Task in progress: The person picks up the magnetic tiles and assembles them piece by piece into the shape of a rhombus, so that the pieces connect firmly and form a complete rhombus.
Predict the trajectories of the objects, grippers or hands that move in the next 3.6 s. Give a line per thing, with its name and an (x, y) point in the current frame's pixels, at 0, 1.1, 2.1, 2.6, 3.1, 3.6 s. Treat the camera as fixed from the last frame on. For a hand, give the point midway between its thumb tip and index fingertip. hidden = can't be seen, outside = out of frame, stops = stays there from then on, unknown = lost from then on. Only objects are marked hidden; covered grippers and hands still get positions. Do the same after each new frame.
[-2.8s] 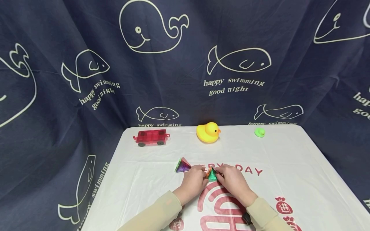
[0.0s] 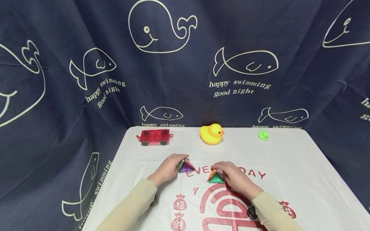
purple and lime magnetic tile pyramid: (186, 166) (186, 168) (189, 171) (194, 173) (197, 173) (199, 172)
left hand: (188, 160) (186, 166) (192, 171) (196, 173) (199, 173) (202, 173)
right hand: (220, 172) (232, 177) (228, 178) (223, 175) (219, 173) (216, 174)

